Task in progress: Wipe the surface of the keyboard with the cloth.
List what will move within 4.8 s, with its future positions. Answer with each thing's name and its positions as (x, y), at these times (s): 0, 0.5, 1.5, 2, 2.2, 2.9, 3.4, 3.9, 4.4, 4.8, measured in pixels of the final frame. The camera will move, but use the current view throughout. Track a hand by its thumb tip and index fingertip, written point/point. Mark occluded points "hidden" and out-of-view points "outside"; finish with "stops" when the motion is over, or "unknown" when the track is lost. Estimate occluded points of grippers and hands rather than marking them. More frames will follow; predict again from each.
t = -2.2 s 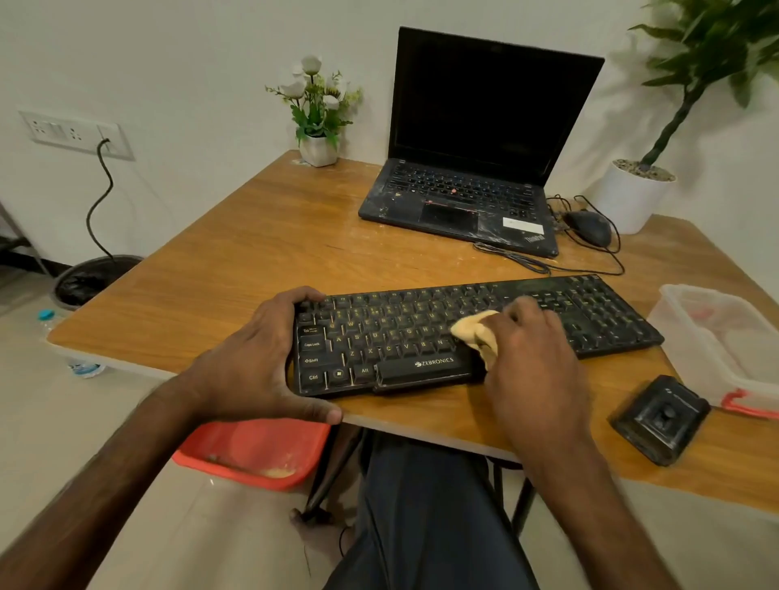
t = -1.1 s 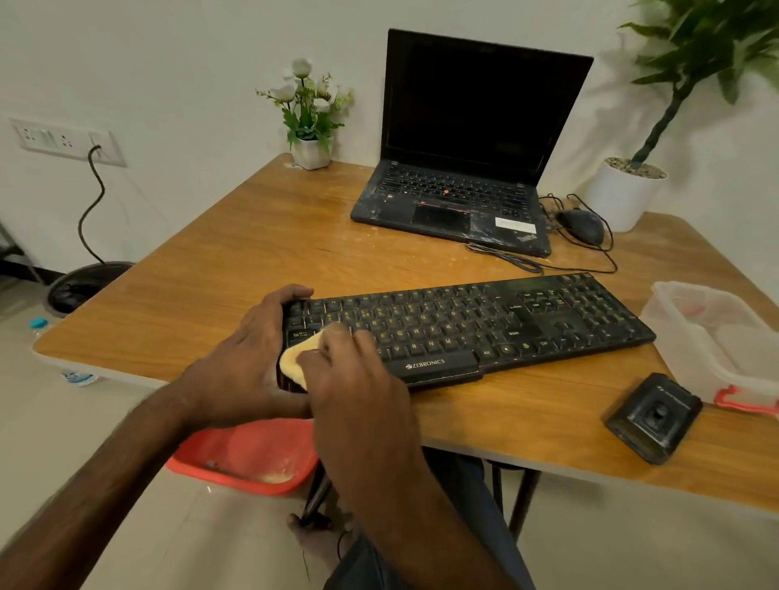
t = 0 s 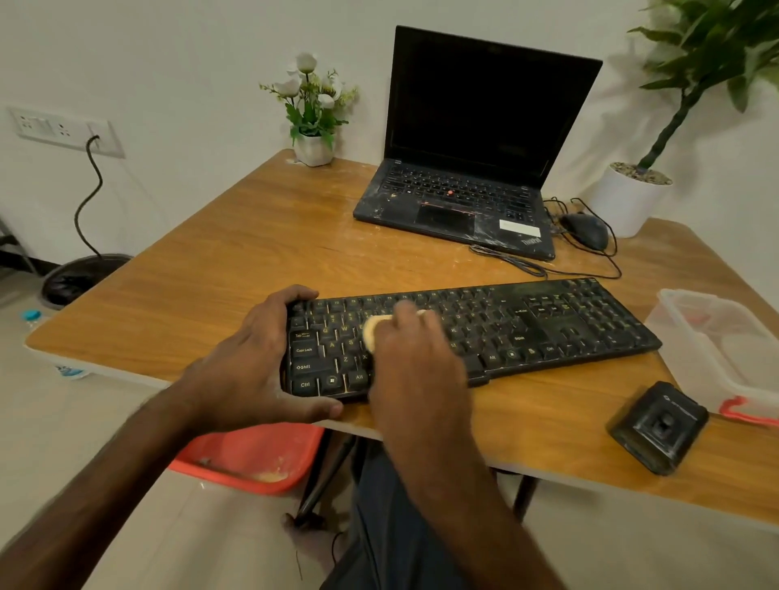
yellow cloth: (379, 328) (465, 331) (336, 344) (502, 309) (403, 317) (327, 325) (471, 296) (323, 304) (402, 288) (294, 342)
left hand: (339, 420)/(318, 287) (335, 422)/(315, 291) (325, 397)/(315, 294) (337, 420)/(318, 294) (335, 422)/(316, 294) (331, 418)/(313, 288) (333, 421)/(311, 285) (332, 421)/(305, 279) (331, 424)/(303, 272) (330, 422)/(287, 252)
right hand: (370, 346)/(377, 307) (472, 338)/(468, 290) (296, 396)/(292, 376) (506, 327)/(510, 291) (402, 337)/(408, 301) (327, 344)/(328, 303) (479, 311)/(488, 273) (340, 316)/(321, 279) (411, 293)/(410, 268) (310, 371)/(273, 342)

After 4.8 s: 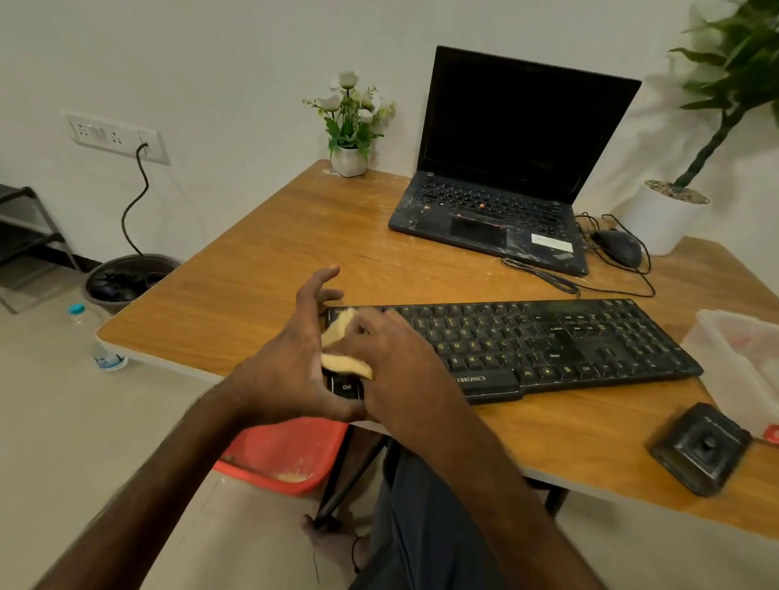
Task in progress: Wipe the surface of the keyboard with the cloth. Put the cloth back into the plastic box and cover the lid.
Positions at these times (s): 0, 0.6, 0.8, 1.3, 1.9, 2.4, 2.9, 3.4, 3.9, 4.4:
black keyboard: (511, 347) (508, 350) (511, 345) (512, 346) (508, 344) (503, 344) (505, 340) (492, 338) stops
yellow cloth: (341, 344) (531, 329) (461, 334) (446, 294) (383, 372) (508, 358) (508, 354) (597, 391) (619, 359) outside
left hand: (377, 422)/(339, 260) (373, 422)/(352, 282) (374, 420)/(352, 282) (375, 420)/(353, 281) (368, 421)/(350, 278) (367, 415)/(348, 283) (385, 364)/(340, 264) (578, 373)/(579, 364) (578, 345)/(609, 357) outside
right hand: (355, 373)/(321, 344) (542, 351)/(523, 318) (480, 364)/(455, 321) (452, 306)/(453, 287) (421, 403)/(382, 377) (529, 412)/(503, 358) (520, 348)/(522, 324) (620, 379)/(641, 365) (613, 419)/(620, 376) outside

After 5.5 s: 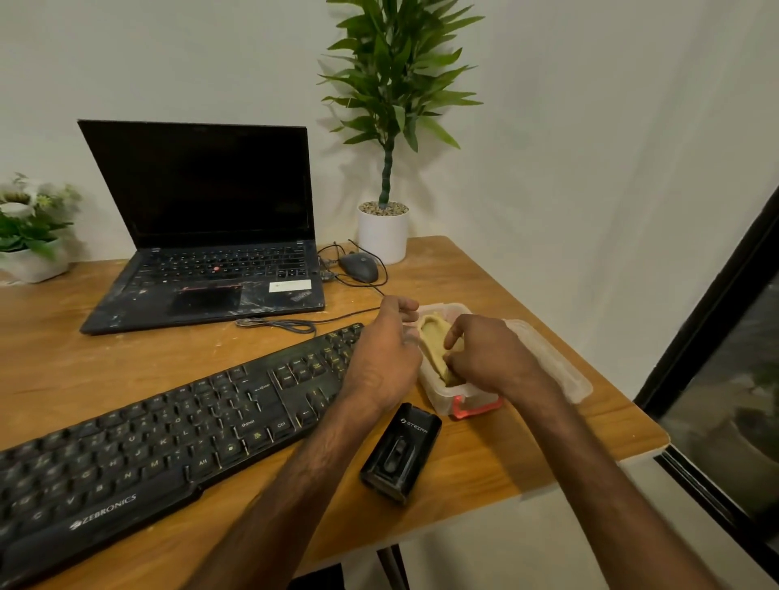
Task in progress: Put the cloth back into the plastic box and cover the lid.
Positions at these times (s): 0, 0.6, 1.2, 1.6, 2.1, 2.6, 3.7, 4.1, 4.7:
yellow cloth: (436, 344) (448, 346) (443, 357) (458, 362) stops
small black cleaning brush case: (400, 451) (400, 451) (400, 451) (401, 451) (398, 448) (427, 438) (447, 354) (456, 361) (454, 356)
left hand: (409, 326)/(413, 301) (413, 327)/(410, 301) (399, 355)/(430, 318) (368, 388)/(387, 367) (394, 472)/(397, 406) (428, 452)/(421, 402) (445, 402)/(450, 352) (475, 420)/(462, 376) (465, 414)/(475, 390)
right hand: (447, 362)/(448, 348) (452, 331)/(455, 319) (457, 351)/(439, 340) (395, 436)/(408, 385) (378, 487)/(405, 418) (396, 481)/(441, 388) (444, 353)/(463, 338) (443, 353)/(477, 322) (446, 336)/(469, 327)

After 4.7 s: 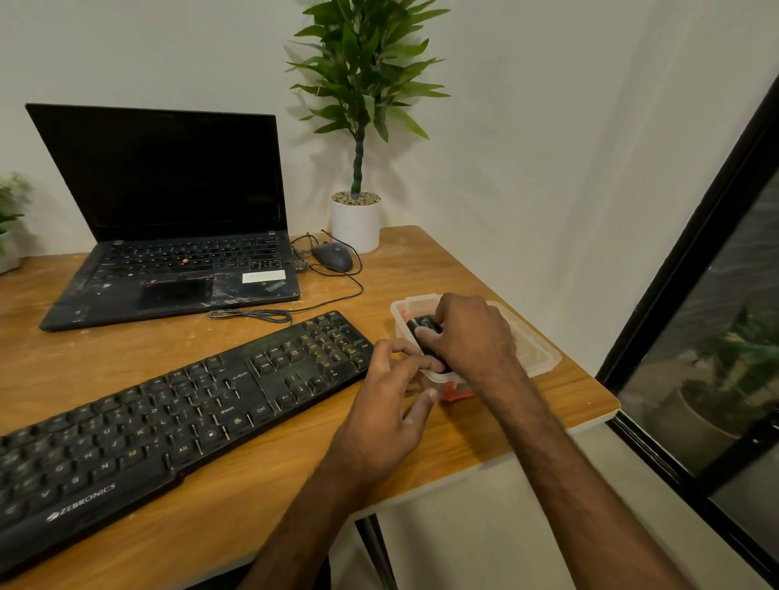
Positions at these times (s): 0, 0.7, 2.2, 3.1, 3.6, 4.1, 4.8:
small black cleaning brush case: (426, 335) (429, 377) (429, 377) (429, 377) (429, 377) (429, 377) hidden
clear plastic box with red clips: (435, 347) (446, 368) (437, 400) (434, 395) (431, 398) (430, 396) (432, 387)
clear plastic lid: (525, 342) (525, 342) (454, 350) (434, 368) (433, 380) (431, 378) (431, 369)
left hand: (438, 387)/(447, 365) (442, 405)/(438, 393) (426, 405)/(399, 339) (421, 393)/(410, 365) (439, 427)/(420, 401) (404, 441)/(413, 401) (425, 414)/(422, 360)
right hand: (419, 318)/(441, 308) (488, 419)/(489, 388) (477, 370)/(533, 337) (437, 409)/(458, 352) (450, 439)/(460, 376) (454, 434)/(460, 377) (425, 424)/(431, 357)

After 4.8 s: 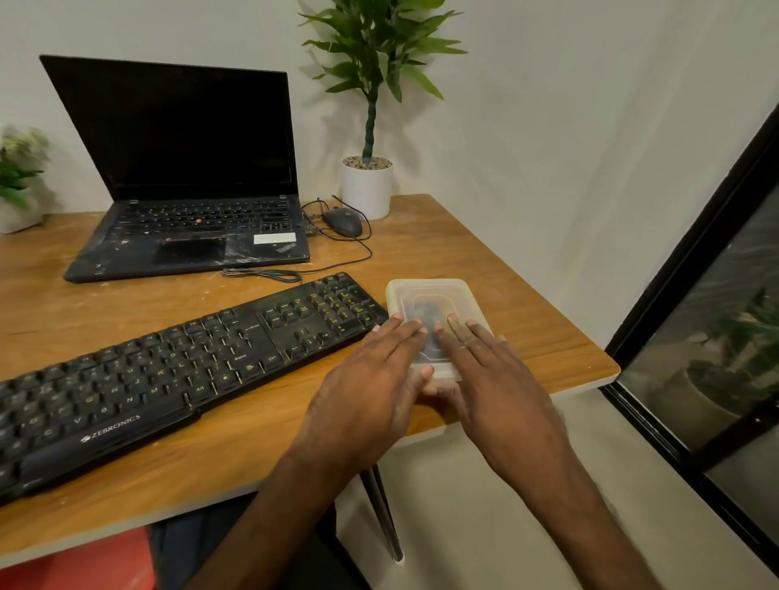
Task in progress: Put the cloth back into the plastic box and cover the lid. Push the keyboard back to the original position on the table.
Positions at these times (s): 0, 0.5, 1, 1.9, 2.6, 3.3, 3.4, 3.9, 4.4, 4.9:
black keyboard: (189, 365) (189, 365) (189, 365) (189, 365) (237, 361) (223, 338) (218, 333) (218, 306) (225, 266) (224, 264)
clear plastic box with red clips: (436, 341) (435, 279) (411, 233) (399, 223) (405, 228) stops
clear plastic lid: (436, 321) (434, 263) (411, 216) (397, 209) (404, 213) stops
left hand: (429, 364)/(427, 316) (430, 291)/(430, 257) (407, 240)/(406, 217) (404, 239)/(393, 208) (67, 349)/(0, 286) (48, 455)/outside (47, 443)/outside (29, 399)/outside (89, 305)/(22, 229) (97, 292)/(34, 227)
right hand: (428, 372)/(436, 314) (430, 296)/(439, 262) (397, 250)/(415, 219) (387, 249)/(406, 199) (359, 269)/(363, 260) (368, 264)/(356, 277) (379, 266)/(359, 281) (370, 267)/(354, 272) (355, 222)/(344, 232) (335, 219)/(346, 236)

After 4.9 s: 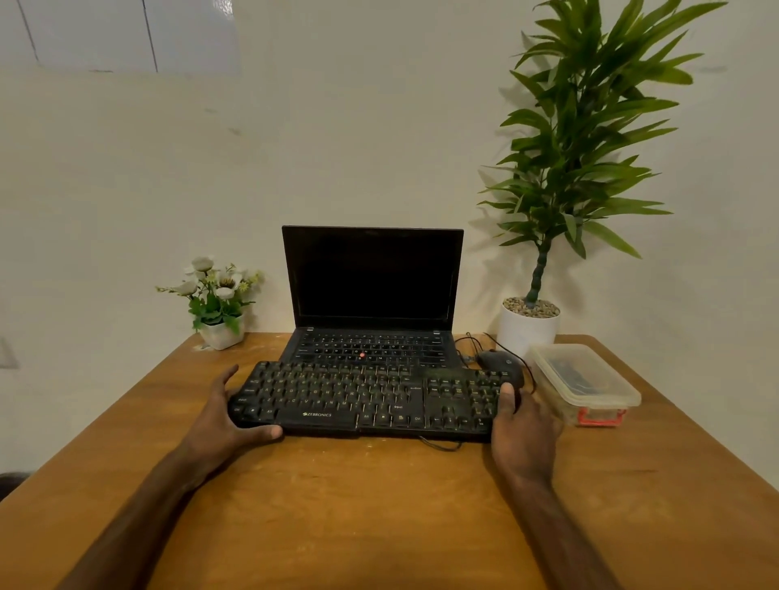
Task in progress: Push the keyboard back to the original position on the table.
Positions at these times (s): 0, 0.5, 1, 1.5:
left hand: (282, 443)/(244, 362) (288, 434)/(243, 362) (292, 425)/(234, 371) (281, 415)/(246, 379)
right hand: (511, 383)/(513, 394) (438, 424)/(478, 371) (432, 415)/(463, 370) (423, 409)/(428, 372)

